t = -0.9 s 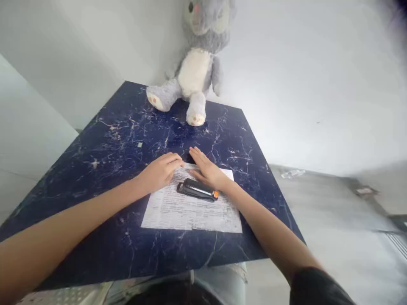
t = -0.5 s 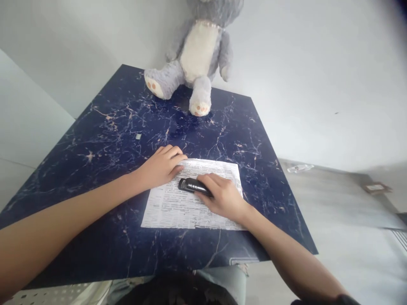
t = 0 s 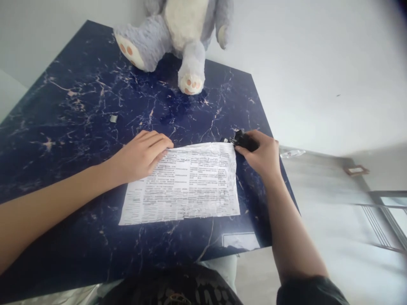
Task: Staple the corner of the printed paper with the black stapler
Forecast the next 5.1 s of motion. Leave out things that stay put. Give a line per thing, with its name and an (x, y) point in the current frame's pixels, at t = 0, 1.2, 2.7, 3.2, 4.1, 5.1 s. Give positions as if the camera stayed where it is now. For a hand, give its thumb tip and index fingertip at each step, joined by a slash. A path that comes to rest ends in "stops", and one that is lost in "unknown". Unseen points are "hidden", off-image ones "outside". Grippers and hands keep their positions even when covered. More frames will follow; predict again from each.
black stapler with orange button: (245, 141) (251, 158) (248, 162) (250, 152) (190, 171) (202, 152)
left hand: (165, 150)/(171, 152) (166, 148)/(171, 140) (170, 156)/(178, 153) (170, 154)/(177, 153) (162, 129)/(170, 139) (172, 145)/(172, 145)
right hand: (239, 146)/(242, 138) (249, 164)/(241, 156) (207, 158)/(203, 141) (250, 157)/(249, 154) (206, 183)/(195, 171) (210, 161)/(196, 150)

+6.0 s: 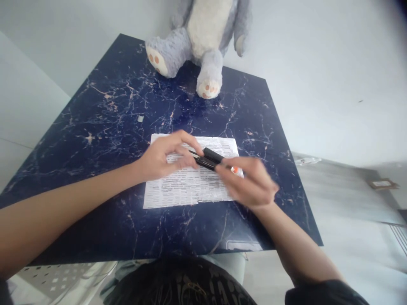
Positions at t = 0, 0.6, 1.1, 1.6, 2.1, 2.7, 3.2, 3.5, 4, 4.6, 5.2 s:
black stapler with orange button: (216, 163) (216, 163) (216, 163) (216, 163) (215, 162) (217, 163) (219, 163) (216, 172) (202, 179) (243, 173) (209, 171)
printed paper: (194, 171) (194, 171) (194, 171) (194, 171) (194, 171) (194, 171) (194, 171) (194, 171) (190, 176) (234, 167) (200, 170)
small silver staple strip: hidden (246, 131) (251, 122) stops
left hand: (196, 159)/(198, 149) (154, 135)/(167, 130) (165, 136)/(176, 133) (165, 132)/(173, 130) (187, 148)/(199, 145) (189, 151)/(193, 156) (184, 152)/(192, 158) (194, 167)/(199, 152) (183, 164)/(192, 152) (171, 121)/(149, 134) (138, 94)/(129, 117)
right hand: (223, 171)/(213, 169) (246, 140)/(244, 130) (243, 144)/(237, 138) (236, 148)/(231, 147) (217, 167)/(215, 153) (215, 168)/(212, 150) (218, 165)/(214, 151) (214, 173)/(211, 159) (204, 185)/(203, 172) (248, 143)/(243, 130) (190, 142)/(195, 121)

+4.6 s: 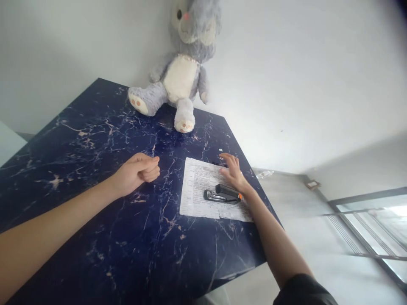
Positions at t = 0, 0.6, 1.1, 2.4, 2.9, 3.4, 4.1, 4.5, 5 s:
black stapler with orange button: (223, 195) (194, 199) (143, 217) (228, 176) (228, 178) (223, 183) (232, 178) (235, 182) (230, 184)
printed paper: (215, 191) (183, 201) (124, 224) (172, 209) stops
left hand: (161, 159)/(137, 171) (132, 139)/(116, 157) (106, 123)/(90, 143) (168, 175)/(173, 170) stops
right hand: (223, 169)/(217, 158) (174, 173)/(176, 153) (124, 186)/(124, 159) (223, 182)/(216, 174) (228, 183)/(219, 176) (223, 188)/(213, 185) (231, 181)/(225, 174) (231, 189)/(225, 181) (224, 192)/(218, 185)

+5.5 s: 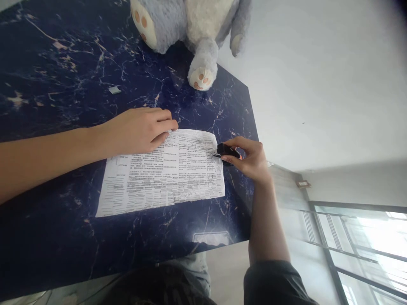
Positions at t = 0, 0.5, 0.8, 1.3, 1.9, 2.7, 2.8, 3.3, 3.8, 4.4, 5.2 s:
black stapler with orange button: (228, 152) (217, 155) (233, 149) (190, 159) (190, 162) (201, 140) (205, 142) (190, 155) stops
small silver staple strip: hidden hidden hidden hidden hidden hidden hidden hidden hidden (221, 125) (230, 123)
left hand: (168, 134)/(178, 130) (168, 133)/(176, 131) (169, 133)/(175, 133) (169, 135)/(179, 141) (172, 105)/(174, 127) (175, 121)/(177, 123) (166, 102)/(167, 112) (180, 126)/(188, 111) (173, 115)/(174, 112) (108, 93)/(114, 88) (172, 148)/(172, 141)
right hand: (220, 156)/(221, 148) (214, 158)/(208, 158) (229, 150)/(228, 146) (186, 161)/(186, 150) (209, 174)/(196, 152) (209, 147)/(196, 134) (204, 150)/(202, 140) (198, 153)/(202, 134) (194, 118)/(181, 109) (221, 126)/(223, 120) (213, 143)/(208, 148)

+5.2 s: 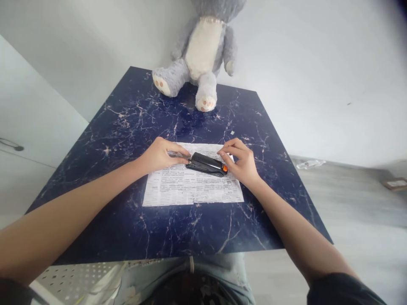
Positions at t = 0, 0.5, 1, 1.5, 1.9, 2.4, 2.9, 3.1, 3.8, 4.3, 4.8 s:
black stapler with orange button: (207, 164) (208, 164) (207, 164) (207, 165) (204, 171) (227, 169) (247, 170) (247, 170) (165, 170) (200, 176) (211, 168)
printed paper: (193, 175) (193, 175) (193, 175) (193, 175) (190, 179) (216, 176) (234, 177) (234, 177) (156, 179) (191, 181) (187, 181)
left hand: (190, 161)/(189, 156) (190, 164)/(189, 159) (191, 164)/(189, 160) (179, 164)/(188, 157) (192, 182)/(195, 158) (180, 147)/(176, 141) (178, 138)/(176, 142) (179, 138)/(176, 142) (125, 96)/(122, 111) (182, 153)/(188, 151) (191, 159)/(200, 151)
right hand: (222, 151)/(219, 156) (219, 153)/(216, 158) (220, 154)/(217, 158) (209, 171)/(206, 159) (203, 175)/(201, 166) (232, 175)/(237, 168) (235, 149)/(230, 134) (232, 148)/(227, 134) (157, 146)/(158, 130) (204, 149)/(200, 138) (218, 169)/(212, 161)

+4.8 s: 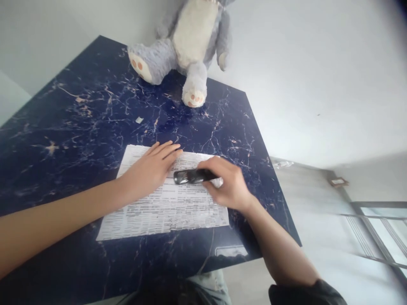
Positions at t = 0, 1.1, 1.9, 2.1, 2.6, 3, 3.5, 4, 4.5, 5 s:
black stapler with orange button: (196, 175) (227, 170) (228, 170) (230, 165) (199, 171) (189, 180) (183, 180) (192, 164) (194, 181) (190, 177)
left hand: (173, 164)/(185, 154) (183, 180)/(190, 161) (182, 179)/(190, 160) (182, 179)/(190, 159) (180, 162)/(186, 145) (170, 140)/(181, 145) (162, 126)/(177, 142) (177, 152)/(176, 145) (181, 186)/(175, 169) (181, 197)/(177, 180)
right hand: (204, 179)/(198, 170) (225, 165)/(220, 156) (227, 163)/(219, 150) (225, 170)/(222, 162) (199, 173)/(202, 166) (205, 197)/(186, 176) (198, 184)/(174, 172) (206, 170)/(186, 157) (189, 185)/(185, 172) (184, 195)/(165, 196)

